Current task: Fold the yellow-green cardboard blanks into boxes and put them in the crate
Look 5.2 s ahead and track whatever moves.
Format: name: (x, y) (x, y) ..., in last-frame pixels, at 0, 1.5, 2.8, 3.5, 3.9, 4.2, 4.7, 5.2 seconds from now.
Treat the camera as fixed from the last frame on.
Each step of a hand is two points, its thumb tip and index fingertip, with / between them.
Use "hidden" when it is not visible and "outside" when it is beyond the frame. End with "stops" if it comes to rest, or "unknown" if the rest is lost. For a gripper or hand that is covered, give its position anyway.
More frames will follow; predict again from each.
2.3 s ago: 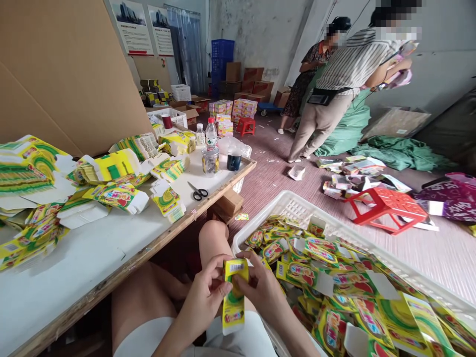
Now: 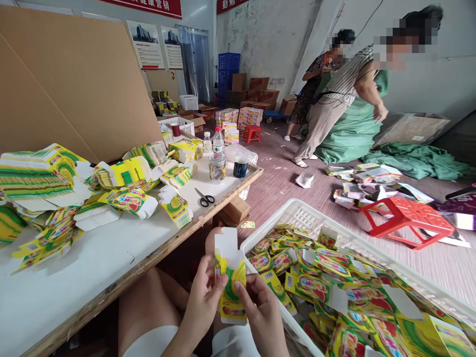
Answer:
yellow-green cardboard box blank: (231, 281) (241, 305) hidden hidden hidden hidden hidden hidden
yellow-green cardboard box blank: hidden hidden (226, 295) (232, 301) (233, 310) (232, 302) (232, 301) hidden
left hand: (227, 273)/(224, 257) (242, 292)/(241, 271) (216, 281)/(234, 270) (228, 294)/(225, 267) (232, 299)/(233, 269) (230, 294)/(235, 267) (232, 293)/(233, 268) (186, 217)/(179, 203)
right hand: (235, 282)/(236, 284) (246, 276)/(241, 269) (234, 284)/(233, 280) (242, 285)/(238, 271) (250, 278)/(241, 272) (242, 281)/(239, 269) (239, 280)/(237, 274) (267, 272)/(267, 266)

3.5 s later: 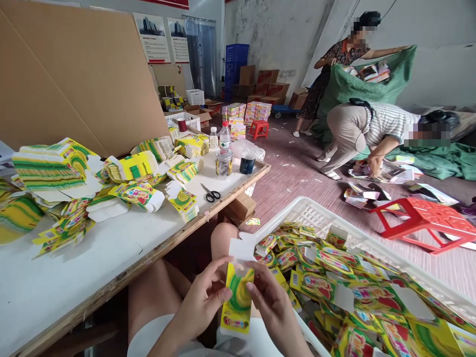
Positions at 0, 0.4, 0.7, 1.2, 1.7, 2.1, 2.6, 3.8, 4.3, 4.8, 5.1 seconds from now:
yellow-green cardboard box blank: hidden hidden hidden hidden (185, 200) (186, 200) (223, 264) (236, 298) (234, 290) (234, 288) (251, 277)
left hand: (234, 288)/(231, 262) (238, 293)/(239, 264) (236, 288)/(241, 263) (238, 288)/(239, 263) (192, 212)/(186, 198) (185, 232)/(194, 217) (209, 263)/(220, 243) (230, 289)/(227, 253) (232, 280)/(236, 257) (233, 277)/(235, 255) (236, 266)/(235, 243)
right hand: (248, 280)/(244, 267) (256, 274)/(247, 267) (248, 277)/(245, 265) (245, 276)/(243, 269) (273, 269)/(273, 263) (244, 263)/(235, 264) (238, 269)/(238, 263) (246, 268)/(243, 275) (241, 273)/(238, 257) (239, 272)/(236, 255) (261, 266)/(255, 257)

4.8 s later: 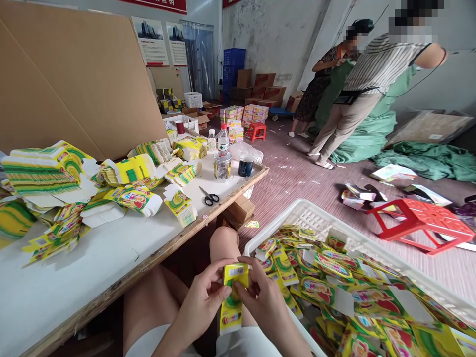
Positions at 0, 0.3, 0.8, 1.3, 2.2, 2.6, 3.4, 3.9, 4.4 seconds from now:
yellow-green cardboard box blank: (234, 297) (251, 284) hidden hidden hidden hidden hidden hidden hidden
yellow-green cardboard box blank: hidden hidden (181, 205) (243, 262) (228, 279) (230, 272) (237, 311) (237, 303) (237, 303)
left hand: (233, 285)/(235, 261) (235, 273)/(234, 249) (187, 222)/(188, 217) (221, 306)/(224, 284) (220, 277)/(234, 264) (226, 267)/(219, 250) (236, 303)/(228, 257) (235, 294)/(242, 269) (235, 291)/(235, 265)
right hand: (239, 279)/(236, 260) (261, 273)/(255, 263) (249, 276)/(245, 271) (247, 269)/(250, 260) (237, 277)/(233, 264) (236, 275)/(233, 274) (245, 283)/(240, 294) (242, 284)/(238, 264) (243, 280)/(239, 267)

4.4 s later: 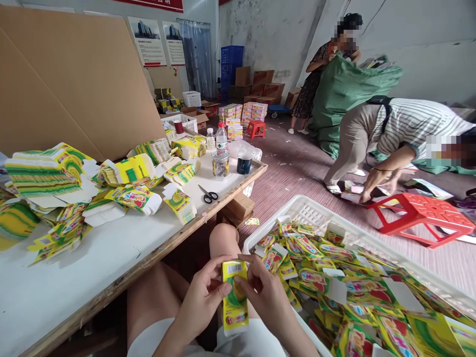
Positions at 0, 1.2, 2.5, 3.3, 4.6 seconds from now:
yellow-green cardboard box blank: hidden (239, 249) (235, 284) (235, 294) (235, 292)
left hand: (234, 283)/(233, 259) (223, 293)/(237, 283) (229, 279)/(226, 252) (233, 289)/(237, 263) (236, 284)/(235, 259)
right hand: (241, 274)/(237, 261) (247, 260)/(239, 255) (245, 277)/(242, 254) (241, 282)/(240, 264) (241, 267)/(237, 260)

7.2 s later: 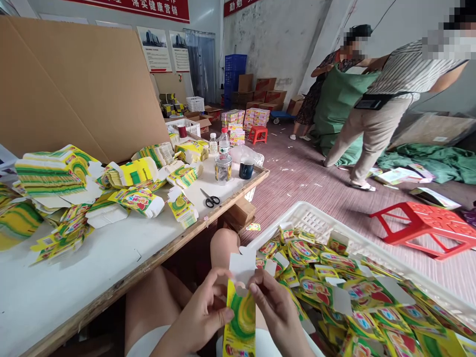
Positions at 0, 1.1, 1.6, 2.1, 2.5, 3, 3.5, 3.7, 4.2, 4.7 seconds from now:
yellow-green cardboard box blank: (240, 312) (239, 303) hidden hidden hidden hidden hidden hidden hidden hidden
yellow-green cardboard box blank: hidden hidden (182, 207) (226, 245) (225, 281) (227, 278) (234, 311) (235, 312) (234, 308) (241, 305)
left hand: (237, 311)/(233, 273) (239, 299)/(239, 270) (186, 219)/(187, 212) (209, 277)/(220, 269) (217, 278)/(235, 257) (226, 269)/(230, 263) (231, 310)/(228, 281) (232, 309)/(230, 267) (232, 301)/(235, 269) (241, 301)/(240, 272)
right hand: (249, 283)/(248, 296) (245, 274)/(242, 273) (266, 271)/(265, 266) (252, 264)/(245, 258) (239, 276)/(236, 272) (234, 280)/(233, 286) (241, 285)/(238, 290) (249, 280)/(249, 278) (241, 288)/(238, 269) (248, 278)/(244, 272)

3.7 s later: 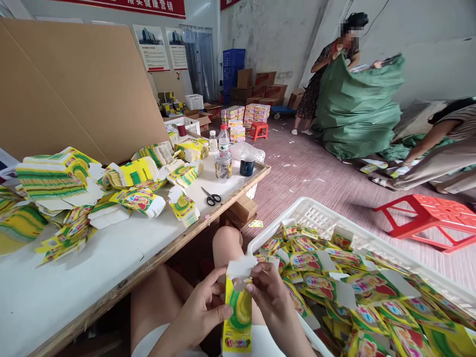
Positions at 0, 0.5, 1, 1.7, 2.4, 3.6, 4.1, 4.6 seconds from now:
yellow-green cardboard box blank: (238, 310) (237, 306) (244, 302) hidden hidden hidden hidden hidden
yellow-green cardboard box blank: hidden hidden hidden (198, 225) (227, 277) (238, 298) (238, 300) (246, 303)
left hand: (235, 307)/(232, 265) (235, 299)/(238, 267) (244, 299)/(243, 269) (191, 244)/(201, 230) (225, 282)/(238, 265) (237, 293)/(239, 266) (236, 295)/(239, 263) (243, 296)/(246, 269)
right hand: (251, 278)/(251, 275) (244, 285)/(240, 267) (251, 276)/(246, 269) (249, 262)/(239, 263) (238, 279)/(235, 272) (256, 275)/(246, 274) (243, 286)/(240, 265) (248, 274)/(244, 269)

